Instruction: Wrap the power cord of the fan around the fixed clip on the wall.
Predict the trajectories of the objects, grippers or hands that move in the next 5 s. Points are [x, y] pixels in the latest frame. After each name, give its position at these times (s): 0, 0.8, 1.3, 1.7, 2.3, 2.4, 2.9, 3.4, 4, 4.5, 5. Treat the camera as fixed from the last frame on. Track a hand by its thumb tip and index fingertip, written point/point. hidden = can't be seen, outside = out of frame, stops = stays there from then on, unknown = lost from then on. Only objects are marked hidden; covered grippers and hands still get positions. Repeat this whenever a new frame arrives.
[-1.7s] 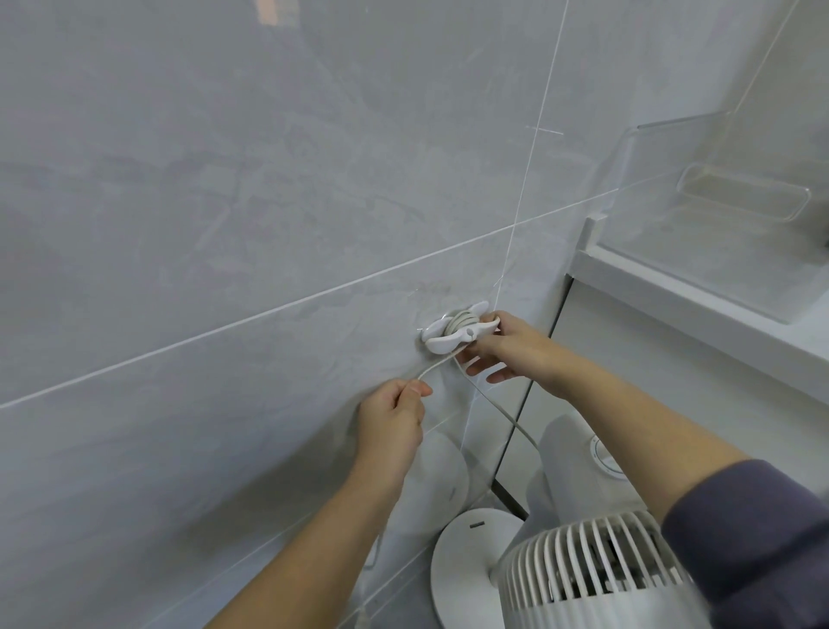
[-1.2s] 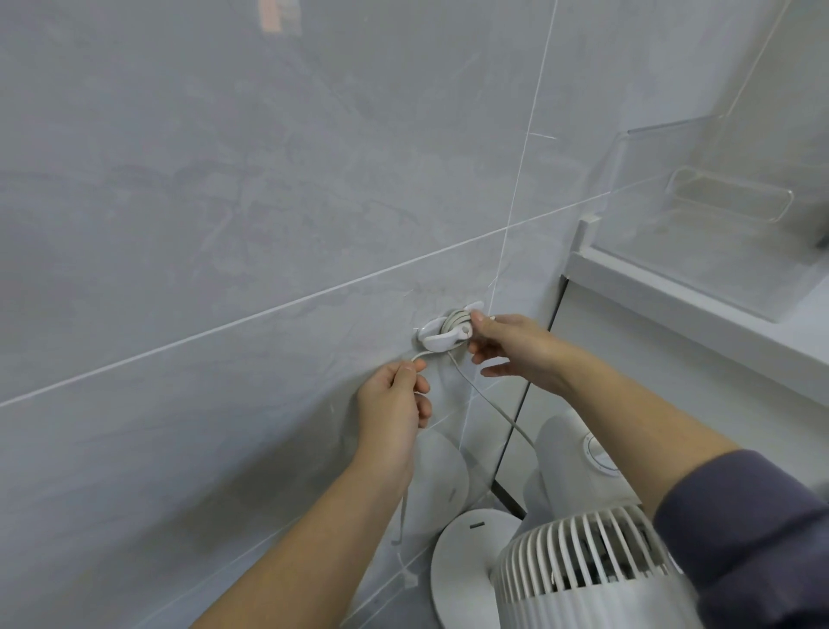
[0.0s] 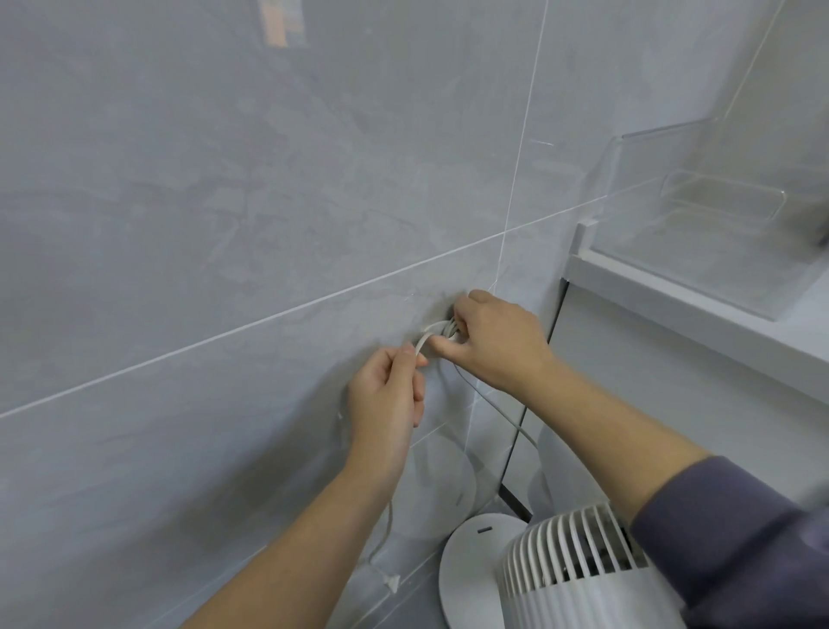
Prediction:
white fan power cord with plug: [437, 329] [459, 326] [477, 326] [478, 328] [468, 320] [466, 320] [462, 324] [459, 324] [458, 321] [456, 320] [420, 346]
left hand: [408, 351]/[423, 369] [420, 368]/[429, 401] [433, 380]/[449, 393] [434, 373]/[453, 385] [438, 378]/[451, 389] [439, 380]/[452, 392] [445, 385]/[458, 393] [467, 385]/[481, 393] [412, 382]/[432, 388] [402, 365]/[419, 373] [392, 353]/[415, 363]
right hand: [429, 334]/[466, 334] [463, 299]/[474, 319] [485, 301]/[488, 305] [498, 316]/[482, 312] [500, 312]/[479, 304] [501, 314]/[486, 306] [493, 337]/[484, 333] [478, 333]/[465, 335] [476, 330]/[490, 333] [474, 331]/[494, 323] [426, 344]/[481, 341]

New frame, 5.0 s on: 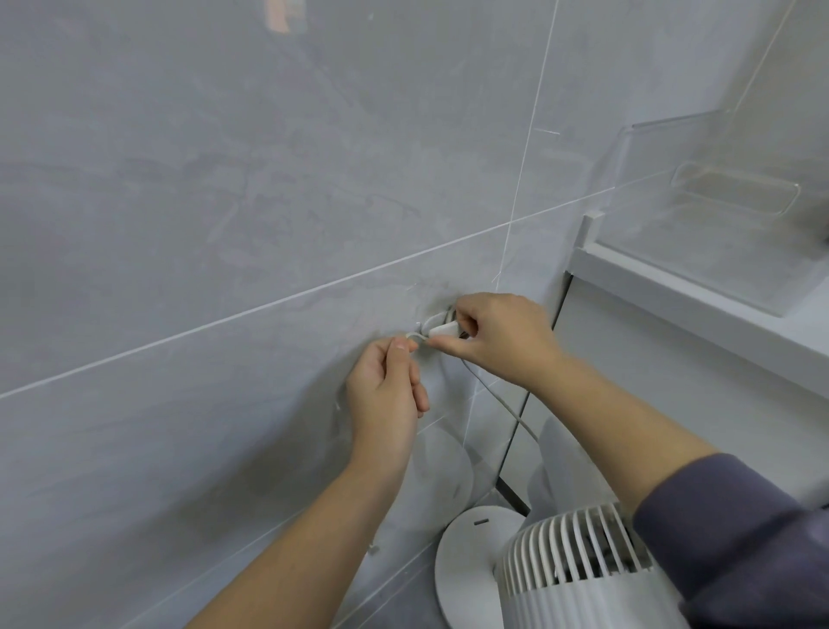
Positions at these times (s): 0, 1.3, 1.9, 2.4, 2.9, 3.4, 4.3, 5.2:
white fan power cord with plug: [422, 337] [426, 312] [455, 308] [464, 314] [469, 311] [468, 311] [460, 315] [417, 338]
left hand: [394, 343]/[418, 354] [396, 350]/[410, 370] [416, 363]/[435, 381] [435, 361]/[453, 367] [455, 361]/[472, 368] [465, 371]/[483, 380] [417, 390]/[433, 391] [394, 351]/[418, 355]
right hand: [429, 335]/[484, 333] [447, 306]/[460, 308] [479, 283]/[478, 288] [490, 288]/[485, 289] [487, 301]/[487, 294] [498, 307]/[491, 297] [482, 312]/[484, 310] [453, 329]/[452, 325]

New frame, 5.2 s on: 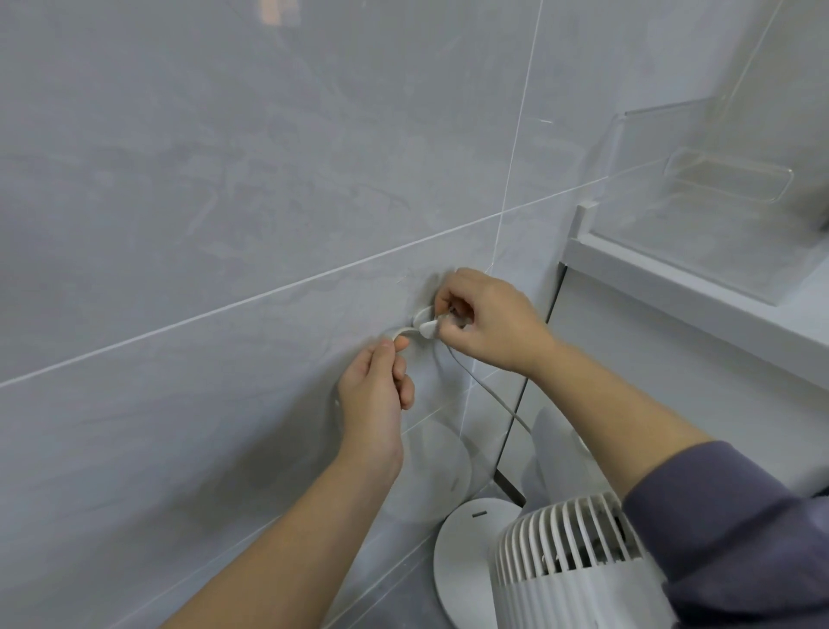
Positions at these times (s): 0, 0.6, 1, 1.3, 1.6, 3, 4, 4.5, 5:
white fan power cord with plug: [408, 331] [417, 311] [438, 313] [445, 312] [458, 307] [450, 308] [447, 309] [447, 306] [415, 310]
left hand: [386, 344]/[409, 348] [388, 363]/[397, 393] [397, 381]/[413, 407] [403, 381]/[419, 404] [415, 368]/[433, 378] [474, 390]/[466, 412] [369, 387]/[385, 390] [389, 307]/[408, 320] [391, 307]/[395, 313]
right hand: [445, 321]/[444, 317] [432, 301]/[451, 306] [450, 291]/[455, 294] [458, 286]/[456, 287] [471, 280]/[468, 274] [494, 323]/[489, 329] [473, 300]/[489, 318] [462, 313]/[480, 315] [419, 315]/[431, 310]

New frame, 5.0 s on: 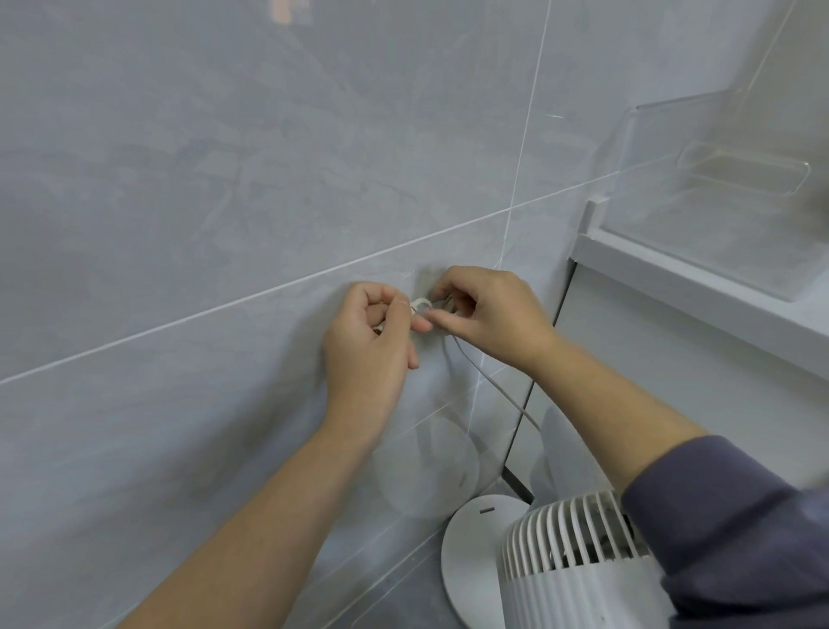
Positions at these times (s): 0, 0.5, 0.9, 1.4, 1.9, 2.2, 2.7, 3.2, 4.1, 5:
white fan power cord with plug: [424, 305] [464, 297] [464, 298] [463, 301] [462, 305] [463, 306] [477, 341] [478, 348] [479, 347] [479, 304]
left hand: [400, 302]/[404, 307] [410, 343]/[422, 340] [436, 343]/[446, 347] [448, 339]/[469, 340] [451, 342]/[464, 335] [454, 336]/[449, 339] [460, 305]/[462, 304] [460, 299]/[466, 288] [460, 298]/[461, 283] [466, 299]/[458, 291]
right hand: [427, 310]/[439, 305] [491, 270]/[497, 268] [497, 278]/[522, 276] [502, 309]/[501, 314] [493, 380]/[461, 350] [487, 350]/[476, 348] [473, 336]/[472, 350] [465, 335]/[461, 351] [467, 326]/[458, 348] [496, 307]/[494, 319]

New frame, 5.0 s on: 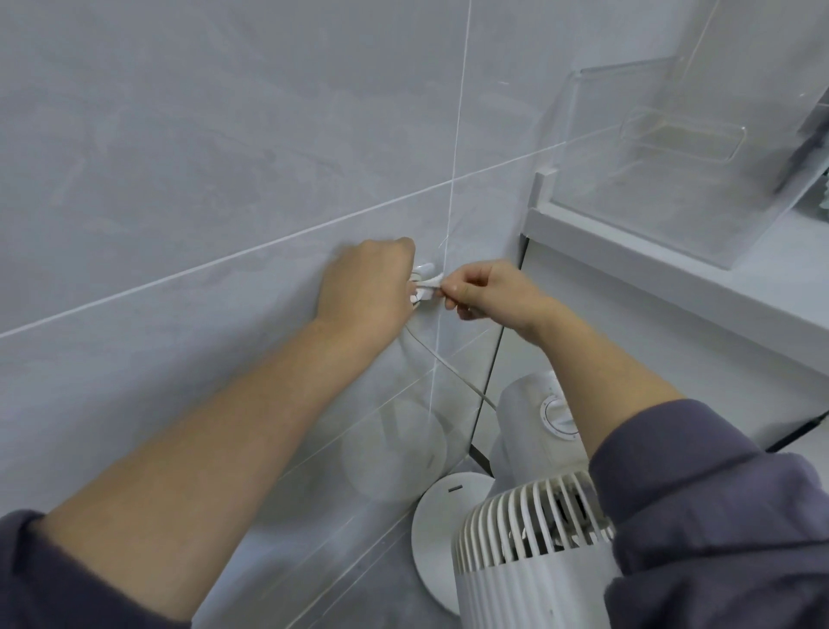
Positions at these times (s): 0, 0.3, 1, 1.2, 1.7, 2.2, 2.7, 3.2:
white fan power cord with plug: [425, 285] [427, 276] [427, 269] [427, 268] [426, 272] [440, 279] [436, 306] [420, 311]
left hand: [409, 280]/[400, 272] [411, 273]/[401, 263] [397, 273]/[396, 265] [395, 275]/[397, 267] [400, 280]/[402, 260] [407, 283]/[435, 272] [419, 281]/[428, 277] [411, 283]/[403, 264]
right hand: [444, 287]/[442, 300] [452, 263]/[450, 264] [458, 267]/[452, 269] [457, 262]/[444, 262] [439, 285]/[454, 287] [446, 277]/[451, 279] [432, 313]/[438, 304] [426, 329]/[429, 318]

